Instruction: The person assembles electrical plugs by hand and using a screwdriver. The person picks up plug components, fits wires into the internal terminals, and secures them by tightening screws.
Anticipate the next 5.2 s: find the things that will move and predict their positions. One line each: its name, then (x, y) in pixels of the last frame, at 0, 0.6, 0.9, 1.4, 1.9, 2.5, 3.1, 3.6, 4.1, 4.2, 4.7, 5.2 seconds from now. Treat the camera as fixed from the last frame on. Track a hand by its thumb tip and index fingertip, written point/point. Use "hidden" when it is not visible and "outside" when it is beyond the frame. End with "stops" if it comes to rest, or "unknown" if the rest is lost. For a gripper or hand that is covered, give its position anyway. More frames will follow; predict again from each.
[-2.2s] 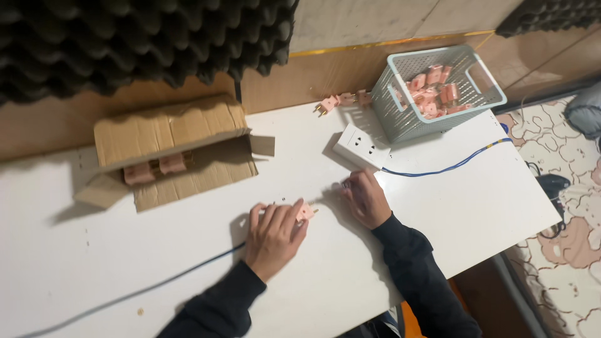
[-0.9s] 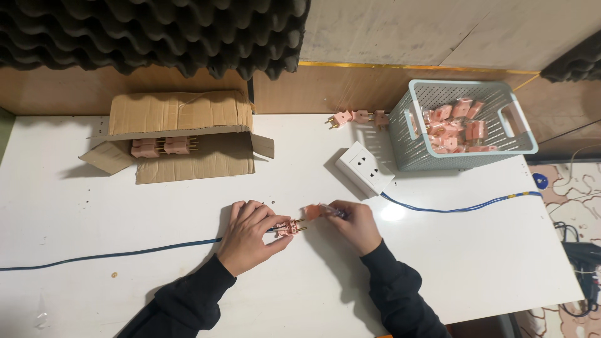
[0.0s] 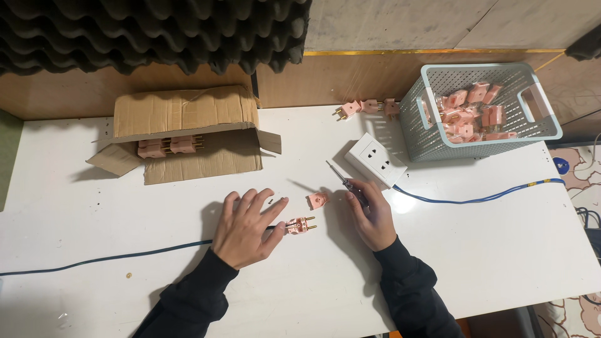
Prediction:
clear-handled screwdriver: (348, 184) (349, 187) (352, 185) (321, 195) (319, 205) (315, 210) (309, 215) (311, 217) stops
left hand: (281, 223)/(285, 203) (280, 220)/(276, 202) (284, 224)/(282, 199) (306, 230)/(301, 216) stops
right hand: (350, 192)/(349, 182) (349, 196)/(355, 186) (357, 183)/(357, 177) (318, 203)/(322, 174) (313, 213)/(316, 191) (306, 215)/(307, 196) (309, 217)/(304, 203) (311, 219)/(305, 209) (313, 219)/(308, 203) (313, 218)/(307, 204) (319, 214)/(315, 196) (318, 214)/(310, 199)

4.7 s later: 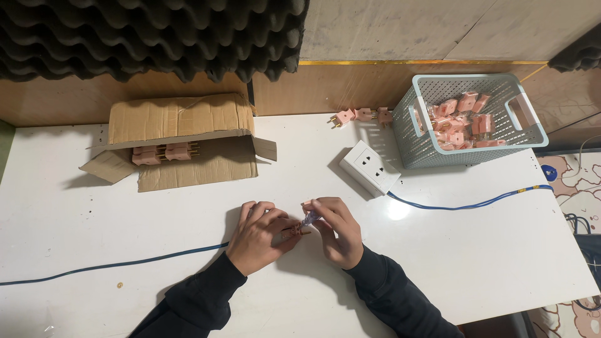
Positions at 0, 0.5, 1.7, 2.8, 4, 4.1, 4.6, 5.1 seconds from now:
right hand: (314, 220)/(310, 203) (313, 220)/(305, 206) (322, 219)/(326, 201) (318, 213)/(324, 197) (311, 220)/(306, 203) (304, 226)/(305, 205) (314, 219)/(310, 204) (321, 216)/(311, 203)

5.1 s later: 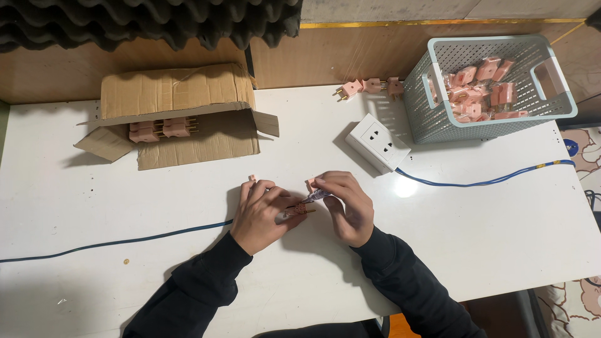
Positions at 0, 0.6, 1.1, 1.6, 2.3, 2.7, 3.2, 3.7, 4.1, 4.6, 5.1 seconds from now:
right hand: (326, 195)/(315, 182) (326, 194)/(315, 182) (328, 197)/(316, 182) (315, 200)/(310, 187) (314, 199)/(311, 177) (321, 194)/(313, 178) (315, 200)/(318, 183) (312, 204)/(314, 191) (315, 203)/(305, 192) (321, 201)/(309, 191) (321, 204)/(310, 192)

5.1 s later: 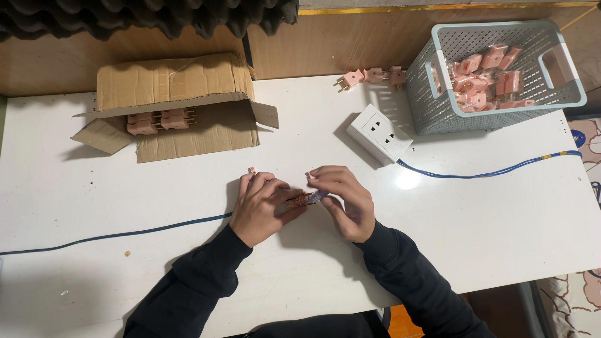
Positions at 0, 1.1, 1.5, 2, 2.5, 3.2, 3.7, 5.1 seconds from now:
clear-handled screwdriver: (316, 196) (312, 198) (312, 198) (315, 196) (316, 195) (317, 195) (317, 195) (317, 149)
left hand: (306, 207)/(300, 193) (306, 208)/(299, 193) (306, 208)/(301, 193) (307, 209)/(301, 193) (306, 208)/(300, 192) (305, 208)/(300, 193) (305, 208)/(300, 193) (291, 203)/(298, 178)
right hand: (321, 196)/(310, 183) (322, 194)/(311, 188) (318, 197)/(311, 188) (320, 197)/(312, 182) (321, 195)/(309, 180) (321, 197)/(310, 183) (325, 195)/(311, 181) (327, 176)/(323, 161)

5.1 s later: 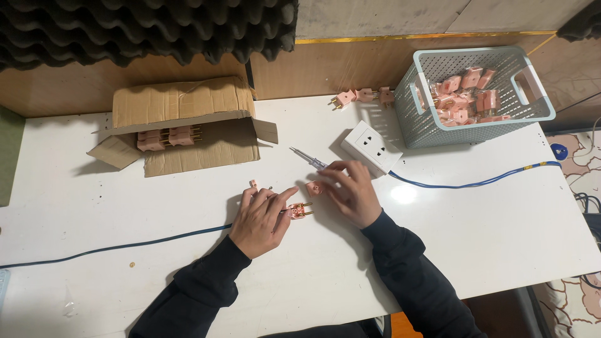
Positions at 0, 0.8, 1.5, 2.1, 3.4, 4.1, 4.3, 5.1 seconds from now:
right hand: (323, 187)/(319, 172) (306, 206)/(300, 202) (309, 205)/(308, 203) (312, 211)/(316, 202) (309, 214)/(313, 207) (302, 213)/(306, 207) (307, 209)/(311, 204) (313, 204)/(318, 199)

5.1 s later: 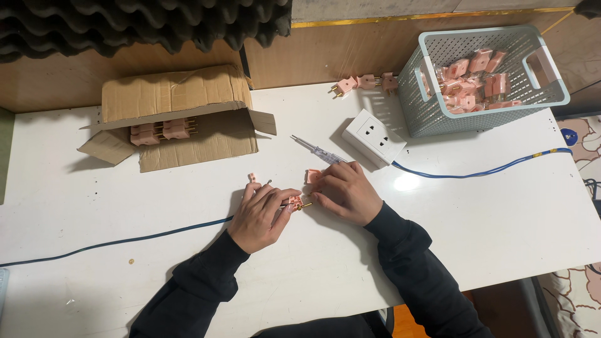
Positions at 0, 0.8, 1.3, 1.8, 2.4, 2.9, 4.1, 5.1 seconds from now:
left hand: (292, 207)/(300, 192) (296, 208)/(296, 201) stops
right hand: (313, 198)/(318, 192) (307, 206)/(309, 200) stops

